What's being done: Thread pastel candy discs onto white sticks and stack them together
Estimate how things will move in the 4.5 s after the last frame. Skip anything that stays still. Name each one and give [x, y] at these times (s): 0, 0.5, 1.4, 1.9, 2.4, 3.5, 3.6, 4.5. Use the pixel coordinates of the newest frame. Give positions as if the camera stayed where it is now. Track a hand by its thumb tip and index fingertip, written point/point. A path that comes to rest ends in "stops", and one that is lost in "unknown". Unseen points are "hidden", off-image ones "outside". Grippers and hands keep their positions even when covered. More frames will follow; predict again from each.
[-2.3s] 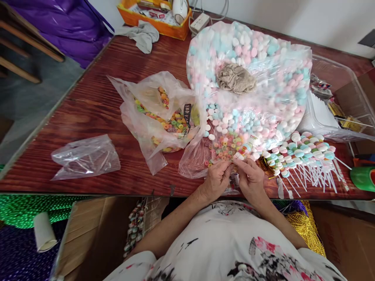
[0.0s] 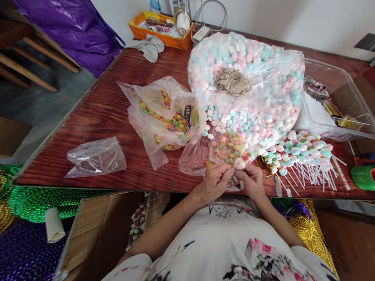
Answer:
wrapped pastel candy skewer: [249, 156] [255, 228] [240, 145] [188, 199] hidden hidden hidden hidden
gold twist tie: [234, 166] [233, 196] hidden hidden hidden hidden hidden hidden
left hand: [234, 171]/[232, 180] [233, 203]/[223, 203] [237, 159]/[241, 150] [182, 186]/[190, 179] unknown

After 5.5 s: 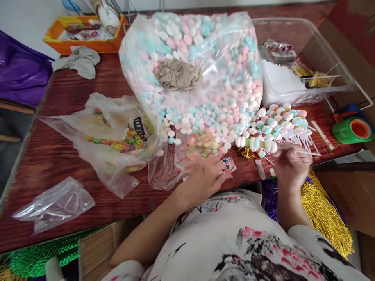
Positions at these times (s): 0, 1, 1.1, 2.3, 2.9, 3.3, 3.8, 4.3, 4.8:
pastel candy skewer on white stick: [258, 144] [243, 182] [243, 182] [226, 177] [233, 178] [226, 180] [219, 176] [215, 172] [204, 175]
left hand: [229, 173]/[227, 173] [209, 178]/[212, 178] [209, 178]/[212, 180] [210, 180]/[213, 179] [211, 179]/[209, 181] [213, 182]/[212, 180] [220, 188]/[220, 180] [219, 180]/[210, 177] [222, 178]/[210, 178]
right hand: [286, 152]/[281, 150] [253, 184]/[244, 182] [253, 185]/[244, 182] [249, 186]/[242, 185] [264, 183]/[259, 180] [242, 185]/[235, 185] [234, 175]/[229, 175] [230, 166]/[229, 170] [205, 174]/[205, 178]

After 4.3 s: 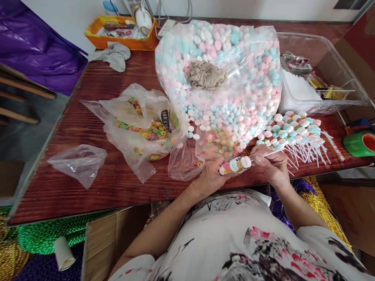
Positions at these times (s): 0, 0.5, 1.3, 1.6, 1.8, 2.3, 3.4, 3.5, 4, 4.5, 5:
pastel candy skewer on white stick: [236, 165] [225, 167] [221, 174] [216, 174] [216, 180] [209, 197] [228, 165] [227, 163] [219, 175] [222, 170] [204, 189]
clear printed candy sleeve: [229, 167] [224, 168] [220, 175] [215, 176] [215, 181] [209, 197] [227, 166] [226, 165] [218, 176] [220, 173] [202, 189]
gold twist tie: hidden hidden hidden hidden hidden hidden hidden hidden [226, 164] [228, 164] [218, 177]
left hand: [238, 174]/[227, 171] [240, 172]/[228, 171] [224, 169]/[228, 172] [225, 159]/[224, 168] [228, 165]/[223, 176] [230, 188]/[217, 197] [231, 165]/[232, 170] [231, 163]/[232, 169] [224, 166]/[229, 168] [225, 166]/[228, 173] [222, 190]/[216, 194]
right hand: [254, 159]/[253, 163] [229, 165]/[227, 169] [235, 154]/[232, 159] [227, 165]/[226, 157] [225, 164]/[226, 169] [229, 180]/[223, 179] [274, 135]/[269, 138] [271, 141]/[263, 141] [228, 166]/[219, 165] [226, 170]/[231, 168] [228, 189]/[222, 191]

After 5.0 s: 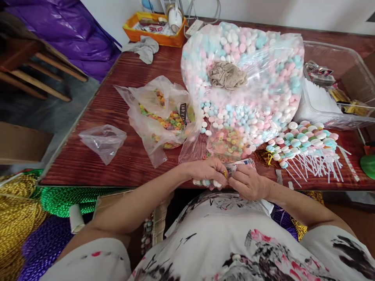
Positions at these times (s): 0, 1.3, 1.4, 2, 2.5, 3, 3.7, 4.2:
pastel candy skewer on white stick: [211, 183] [223, 170] [222, 162] [189, 183] hidden hidden hidden hidden
pastel candy skewer on white stick: hidden hidden hidden hidden hidden hidden [312, 126] [273, 173]
clear printed candy sleeve: [210, 183] [223, 172] [222, 164] [189, 183] hidden hidden hidden hidden
gold twist tie: [226, 173] [223, 152] [225, 151] [196, 181] hidden hidden hidden hidden
left hand: [228, 186]/[223, 189] [211, 150]/[202, 115] [213, 156]/[208, 123] [182, 182]/[189, 178] [212, 184]/[215, 179] [226, 171]/[233, 166] [230, 174]/[232, 174] [235, 174]/[235, 177]
right hand: [234, 186]/[228, 188] [223, 160]/[226, 167] [223, 160]/[225, 166] [199, 187]/[202, 183] [232, 166]/[228, 168] [334, 161]/[328, 157] [317, 131]/[313, 127] [283, 173]/[277, 176]

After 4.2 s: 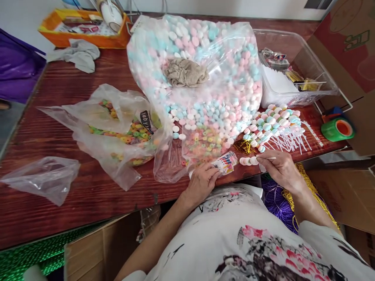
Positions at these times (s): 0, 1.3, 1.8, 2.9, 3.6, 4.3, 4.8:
pastel candy skewer on white stick: [250, 161] [245, 162] [245, 161] [232, 166] [228, 167] [224, 171] [227, 170]
left hand: [218, 172]/[219, 175] [217, 169]/[218, 174] [211, 176]/[214, 176] [211, 174]/[209, 178] [211, 175]/[211, 177] [210, 177]/[213, 177] [217, 181]/[215, 170]
right hand: [259, 159]/[254, 162] [252, 163]/[246, 164] [252, 158]/[248, 164] [249, 161]/[245, 163] [249, 168]/[243, 170] [246, 168]/[239, 169] [248, 170]/[241, 172]

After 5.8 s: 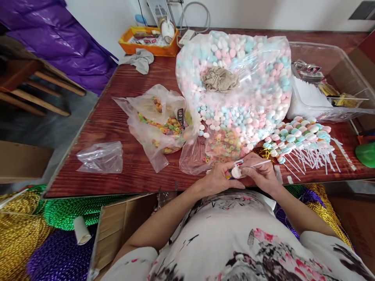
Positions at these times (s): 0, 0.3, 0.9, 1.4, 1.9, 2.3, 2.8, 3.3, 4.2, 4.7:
pastel candy skewer on white stick: [234, 173] [228, 171] [229, 162] [220, 167] [216, 175] [220, 177] [224, 168] [197, 191] [139, 166] hidden
clear printed candy sleeve: [231, 173] [227, 172] [228, 163] [220, 168] [215, 176] [220, 178] [223, 169] [197, 192] [139, 166] hidden
left hand: [246, 187]/[239, 178] [242, 187]/[239, 168] [236, 174]/[226, 171] [240, 178]/[234, 171] [235, 171]/[235, 166] [229, 167]/[229, 176] [226, 162]/[233, 164] [208, 175]/[207, 184] [145, 166]/[149, 162] unknown
right hand: [243, 169]/[239, 173] [233, 167]/[231, 172] [239, 155]/[239, 161] [229, 162]/[227, 162] [231, 157]/[229, 162] [231, 152]/[229, 155] [229, 166]/[227, 169] [214, 170]/[207, 170] [235, 161]/[228, 158] [239, 162]/[234, 164]

